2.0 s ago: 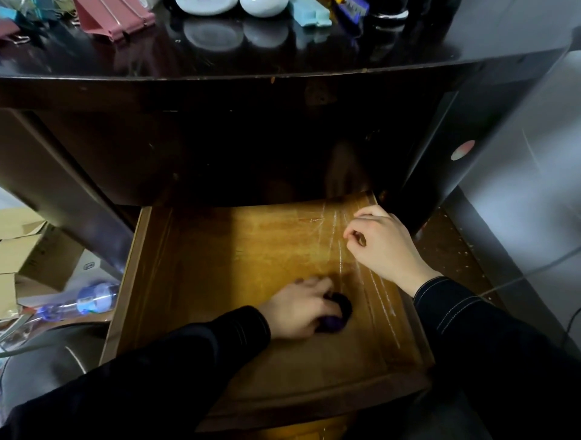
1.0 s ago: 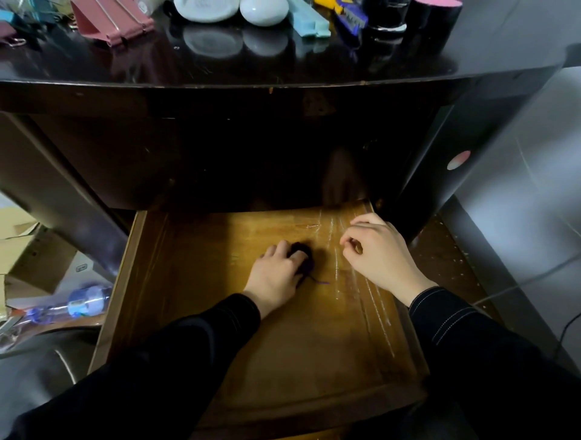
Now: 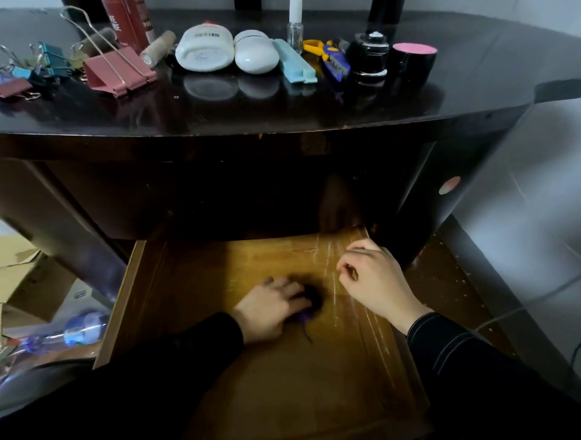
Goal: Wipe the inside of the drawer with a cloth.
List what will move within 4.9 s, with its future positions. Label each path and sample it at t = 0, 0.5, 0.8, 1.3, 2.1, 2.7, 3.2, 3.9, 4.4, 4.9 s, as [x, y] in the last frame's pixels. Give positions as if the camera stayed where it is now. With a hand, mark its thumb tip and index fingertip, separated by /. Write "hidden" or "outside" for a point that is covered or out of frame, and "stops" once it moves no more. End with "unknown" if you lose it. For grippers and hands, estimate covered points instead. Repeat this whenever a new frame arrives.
purple cloth: [305, 302] [307, 303] [289, 244] [308, 284] [309, 254] [307, 279] [321, 300] [334, 358] [342, 349] [342, 296]
left hand: [285, 315]/[309, 298] [285, 321]/[310, 305] [277, 250]/[291, 231] [290, 292]/[313, 280] [301, 259]/[318, 246] [298, 286]/[316, 271] [304, 315]/[330, 300] [314, 371]/[341, 359] [325, 360]/[350, 349] [329, 309]/[347, 292]
right hand: [342, 270]/[340, 272] [343, 268]/[340, 270] [342, 268]/[339, 269] [342, 268]/[339, 270] [343, 268]/[340, 269] [343, 266]/[341, 270] [344, 264]/[340, 266] [343, 265]/[340, 266] [361, 252]/[360, 245] [360, 254]/[361, 245]

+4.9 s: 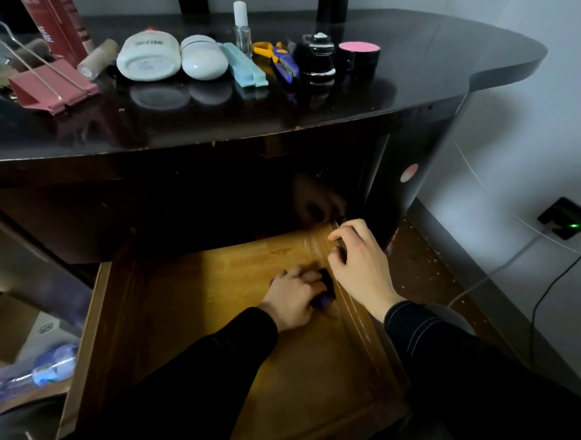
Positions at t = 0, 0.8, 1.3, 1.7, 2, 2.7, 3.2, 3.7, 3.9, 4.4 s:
purple cloth: [321, 291] [327, 303] [312, 261] [316, 267] [306, 275] [318, 305] [311, 279] [326, 324] [327, 361] [333, 376]
left hand: [310, 305]/[326, 286] [314, 318]/[332, 298] [303, 268]/[316, 258] [304, 280]/[319, 262] [292, 287]/[311, 272] [312, 324]/[321, 308] [300, 294]/[308, 279] [323, 343]/[331, 321] [324, 375]/[336, 353] [318, 383]/[336, 374]
right hand: [334, 248]/[333, 239] [335, 250]/[334, 242] [333, 250]/[333, 245] [334, 249]/[332, 246] [334, 251]/[332, 248] [333, 253]/[331, 250] stops

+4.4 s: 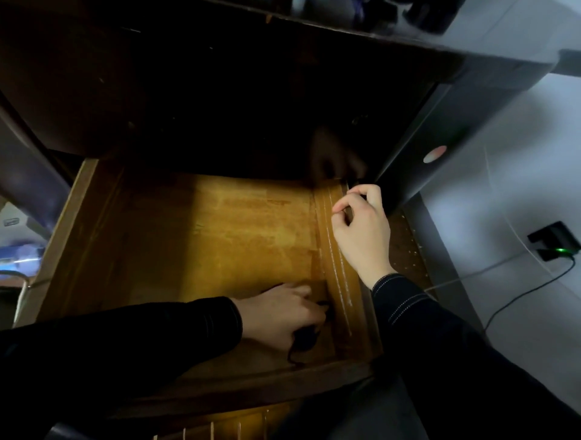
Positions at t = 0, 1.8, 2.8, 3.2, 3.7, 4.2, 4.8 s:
purple cloth: [306, 330] [215, 329] [196, 268] [183, 284] [155, 315] [103, 345] [98, 340]
left hand: [290, 333]/[309, 329] [219, 330]/[237, 322] [184, 259]/[200, 224] [63, 235]/[81, 212] [113, 191]/[88, 158] [116, 197]/[89, 158] [109, 197]/[89, 162]
right hand: [338, 213]/[336, 215] [338, 213]/[335, 214] [179, 232]/[184, 208] [170, 275]/[175, 259] [139, 299]/[147, 296] [105, 367]/[94, 338] [95, 369]/[78, 342]

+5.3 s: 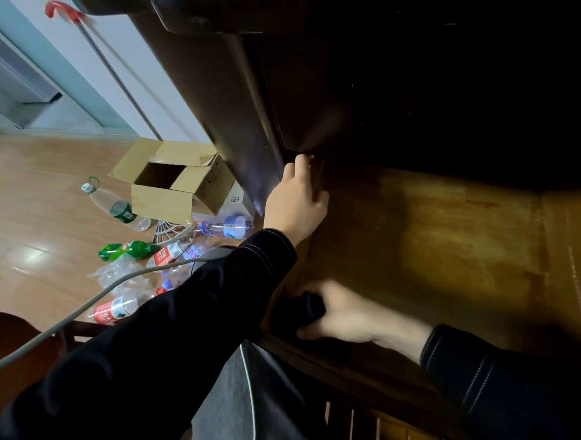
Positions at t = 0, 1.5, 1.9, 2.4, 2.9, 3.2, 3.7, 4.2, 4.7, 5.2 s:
purple cloth: [300, 311] [318, 323] [325, 323] [339, 332] [326, 328] [347, 337] [351, 340] [346, 340] [347, 343] [339, 338]
right hand: [297, 334]/[289, 306] [315, 340]/[307, 312] [317, 343]/[310, 321] [338, 351]/[319, 329] [322, 345]/[306, 322] [341, 356]/[320, 331] [345, 358]/[329, 336] [343, 355]/[333, 337] [344, 354]/[348, 342] [337, 354]/[327, 333]

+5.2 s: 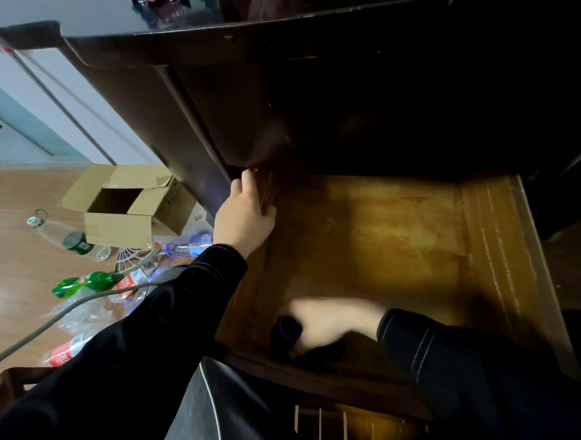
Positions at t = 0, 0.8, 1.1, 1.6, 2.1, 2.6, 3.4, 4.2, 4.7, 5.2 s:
purple cloth: [294, 339] [326, 346] [329, 347] [333, 348] [340, 350] [344, 349] [348, 358] [348, 353] [352, 258] [366, 331]
left hand: [267, 205]/[249, 170] [267, 204]/[249, 169] [267, 203]/[248, 168] [267, 203]/[248, 168] [266, 204]/[250, 170] [268, 203]/[250, 170] [268, 203]/[249, 169] [267, 204]/[248, 170] [334, 246]/[321, 233] [370, 338]/[387, 324]
right hand: [292, 355]/[283, 336] [326, 363]/[322, 347] [331, 363]/[323, 348] [334, 363]/[330, 347] [337, 362]/[329, 347] [343, 365]/[326, 348] [352, 373]/[321, 357] [355, 366]/[344, 352] [335, 259]/[330, 230] [467, 236]/[451, 235]

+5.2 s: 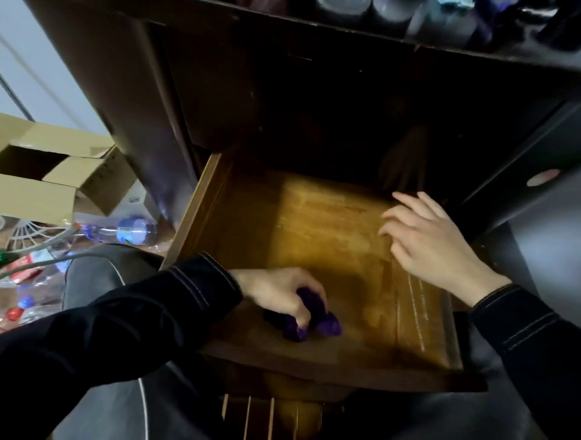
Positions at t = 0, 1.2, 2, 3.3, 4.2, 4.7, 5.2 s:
purple cloth: [306, 317] [318, 342] [332, 347] [343, 348] [355, 350] [368, 347] [371, 349]
left hand: [309, 322]/[325, 311] [341, 353]/[339, 355] [347, 355]/[351, 359] [368, 361]/[365, 347] [373, 356]/[374, 353] [394, 357]/[397, 353] [395, 357]/[397, 356]
right hand: [395, 242]/[383, 240] [393, 241]/[389, 251] stops

